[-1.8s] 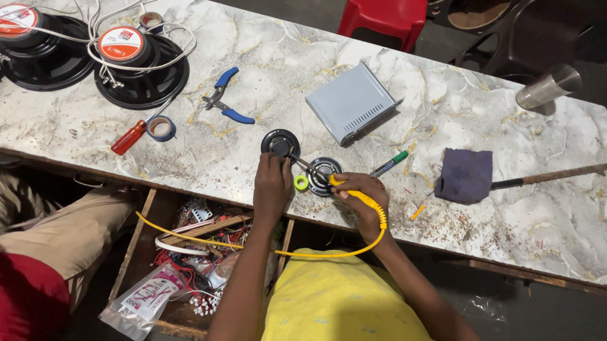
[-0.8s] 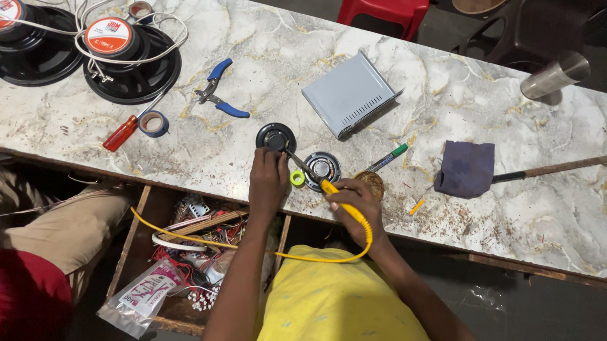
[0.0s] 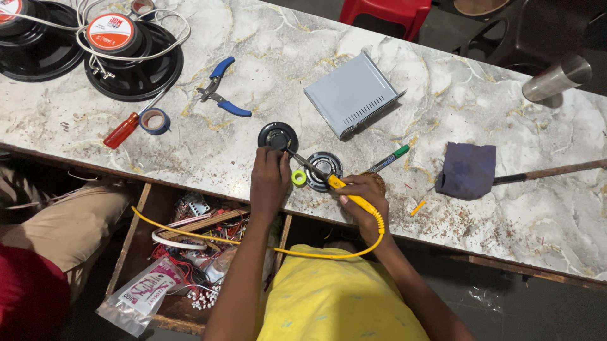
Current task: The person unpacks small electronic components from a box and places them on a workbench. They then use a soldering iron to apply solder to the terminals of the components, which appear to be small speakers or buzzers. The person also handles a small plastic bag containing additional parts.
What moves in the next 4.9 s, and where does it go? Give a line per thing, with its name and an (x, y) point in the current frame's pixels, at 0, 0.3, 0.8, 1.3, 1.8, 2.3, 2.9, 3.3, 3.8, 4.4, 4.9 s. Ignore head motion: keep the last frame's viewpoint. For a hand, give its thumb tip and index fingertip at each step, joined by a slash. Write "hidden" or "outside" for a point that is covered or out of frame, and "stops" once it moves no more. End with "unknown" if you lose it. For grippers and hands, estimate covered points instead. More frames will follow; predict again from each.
yellow soldering iron: (338, 184) (340, 184) (360, 181) (363, 186) (365, 186) (370, 184) (383, 202) (398, 208) (385, 249) outside (221, 337)
left hand: (287, 156)/(282, 154) (289, 156)/(284, 155) (289, 158)/(283, 157) (287, 158)/(282, 156) (286, 156)/(280, 154) (286, 157)/(280, 154) (279, 151)/(271, 147) (281, 168)/(266, 163) (172, 306)/(162, 317) outside outside
right hand: (345, 200)/(341, 191) (347, 200)/(344, 192) (372, 196)/(365, 190) (378, 200)/(371, 195) (385, 198)/(372, 193) (390, 193)/(377, 192) (404, 212)/(391, 208) (403, 229)/(403, 217) (389, 269)/(389, 262) outside outside/(221, 339)

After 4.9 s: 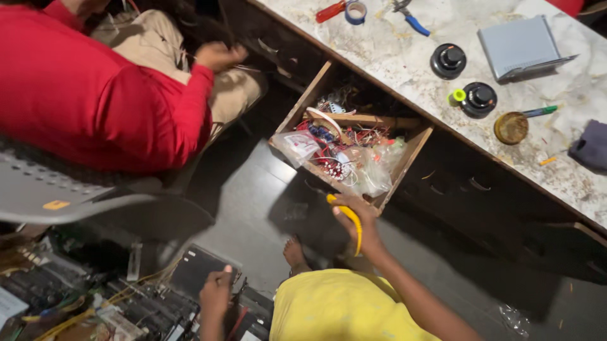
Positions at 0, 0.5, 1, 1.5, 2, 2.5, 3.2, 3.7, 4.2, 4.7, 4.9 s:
clear plastic bag of parts: (370, 168) (370, 168) (370, 168) (367, 151) (363, 135) (377, 141) (401, 118) (384, 122) (367, 137) (360, 138) (366, 132)
left hand: (232, 269)/(231, 276) (338, 244)/(339, 243) (338, 229)/(327, 220) (358, 178)/(369, 154) (363, 128)/(354, 123) (372, 141)/(360, 131) (385, 109)/(382, 108) (368, 113)/(372, 102) (357, 132)/(365, 131) (352, 146)/(352, 139) (360, 141)/(360, 134)
right hand: (335, 212)/(335, 202) (346, 209)/(337, 213) (361, 233)/(355, 223) (449, 178)/(441, 174) (434, 163)/(427, 149) (391, 132)/(386, 133) (426, 93)/(422, 101) (405, 124)/(395, 118) (371, 139)/(367, 141) (372, 141)/(367, 134) (371, 141)/(368, 127)

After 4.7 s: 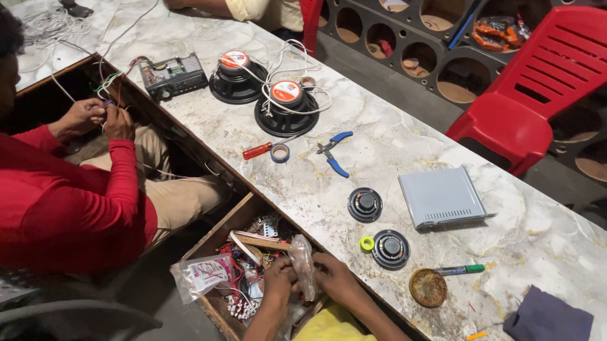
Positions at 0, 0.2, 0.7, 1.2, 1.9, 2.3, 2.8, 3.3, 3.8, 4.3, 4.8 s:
clear plastic bag of parts: (303, 265) (303, 262) (309, 265) (314, 258) (273, 277) (266, 278) (282, 293) (290, 314) (284, 293) (291, 287) (295, 319)
left hand: (297, 271)/(299, 263) (299, 269)/(302, 261) (302, 276)/(302, 267) (304, 268)/(303, 260) (266, 265)/(268, 256) (262, 276)/(262, 259) (277, 299)/(280, 277) (275, 329)/(280, 317) (277, 301)/(276, 294) (277, 284)/(281, 278) (266, 317)/(269, 310)
right hand: (313, 272)/(310, 262) (308, 273)/(307, 256) (323, 272)/(318, 261) (314, 267)/(310, 255) (300, 303)/(294, 302) (305, 313)/(307, 315) (296, 316)/(299, 319) (303, 313)/(298, 300) (297, 290)/(292, 281) (286, 272)/(292, 262) (293, 316)/(290, 307)

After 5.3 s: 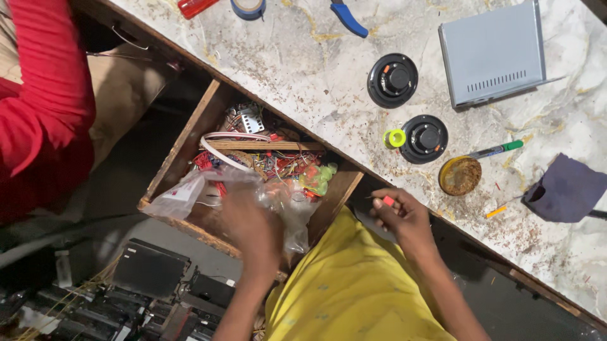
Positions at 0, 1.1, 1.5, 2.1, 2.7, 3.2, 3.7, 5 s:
small round black speaker: (423, 138) (423, 138) (423, 138) (423, 138) (429, 159) (444, 169) (453, 218) (494, 261)
clear plastic bag of parts: (283, 210) (278, 196) stops
orange capacitor: hidden (347, 159) (374, 171) (414, 188) (458, 136) (474, 147) hidden (486, 189)
small red component: (388, 201) (342, 124) stops
left hand: (262, 211)/(253, 192) (337, 164)/(333, 158) (393, 177)/(393, 173) (406, 199)/(401, 193) (423, 170)/(395, 165) (442, 182)/(420, 160) (443, 231)/(423, 183) (484, 276)/(458, 246)
right hand: (378, 204)/(375, 197) (357, 169)/(355, 154) (398, 168)/(397, 159) (425, 194)/(424, 189) (455, 134)/(455, 130) (482, 141)/(482, 135) (506, 272)/(488, 267) (478, 196)/(485, 190)

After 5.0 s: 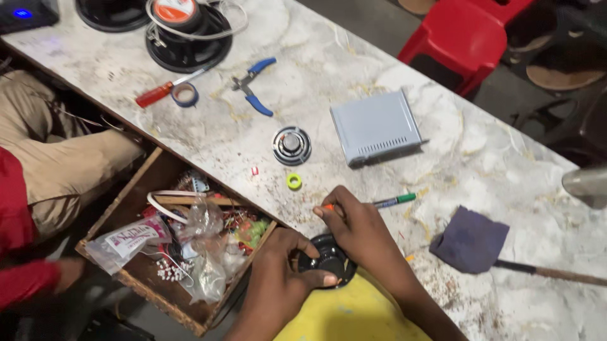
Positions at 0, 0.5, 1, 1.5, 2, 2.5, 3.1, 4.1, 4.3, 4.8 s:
small round black speaker: (326, 262) (326, 256) (365, 210) (381, 199) (387, 193) (385, 186) (367, 174) (360, 174) (358, 174) (359, 163)
orange capacitor: (328, 207) (338, 199) (391, 200) (418, 186) (417, 177) (407, 176) (384, 157) (378, 159) (377, 165) hidden
left hand: (332, 284)/(310, 256) (330, 267)/(312, 245) (377, 245)/(360, 200) (396, 234)/(379, 192) (397, 228)/(384, 194) (392, 219)/(384, 189) (353, 197)/(365, 169) (328, 195)/(355, 165) (334, 175)/(349, 162) (331, 176)/(348, 156)
right hand: (320, 212)/(330, 209) (333, 199)/(338, 196) (402, 216)/(417, 187) (415, 197)/(435, 187) (413, 192)/(433, 177) (404, 192)/(419, 175) (385, 167)/(390, 157) (377, 170)/(385, 158) (374, 175)/(385, 165) (381, 147)/(371, 135)

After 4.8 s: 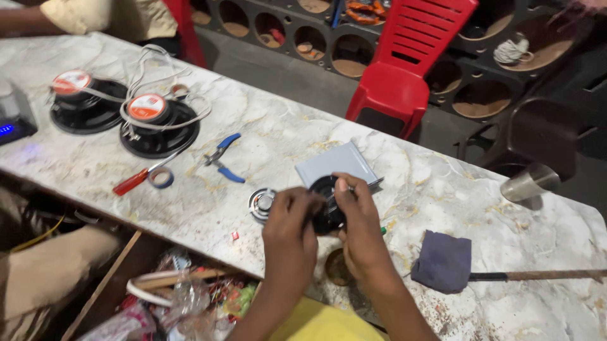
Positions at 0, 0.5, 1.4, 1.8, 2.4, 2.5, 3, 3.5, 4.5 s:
small round black speaker: (327, 204) (300, 201) (297, 221) (293, 214) (264, 227) (252, 236) (252, 256) (279, 257) (256, 261)
orange capacitor: hidden hidden hidden hidden (265, 232) (241, 236) (247, 241) (274, 233) (271, 273)
left hand: (305, 218)/(314, 198) (286, 202)/(288, 197) (280, 251)/(278, 220) (276, 239)/(278, 213) (263, 238)/(258, 211) (245, 235)/(239, 215) (240, 237)/(246, 237) (270, 241)/(279, 222) (279, 275)/(244, 225)
right hand: (341, 187)/(333, 179) (304, 185)/(301, 175) (309, 213)/(314, 189) (299, 207)/(304, 185) (303, 213)/(292, 193) (331, 223)/(331, 204) (345, 294)/(346, 284) (350, 292)/(346, 283) (325, 294)/(318, 273)

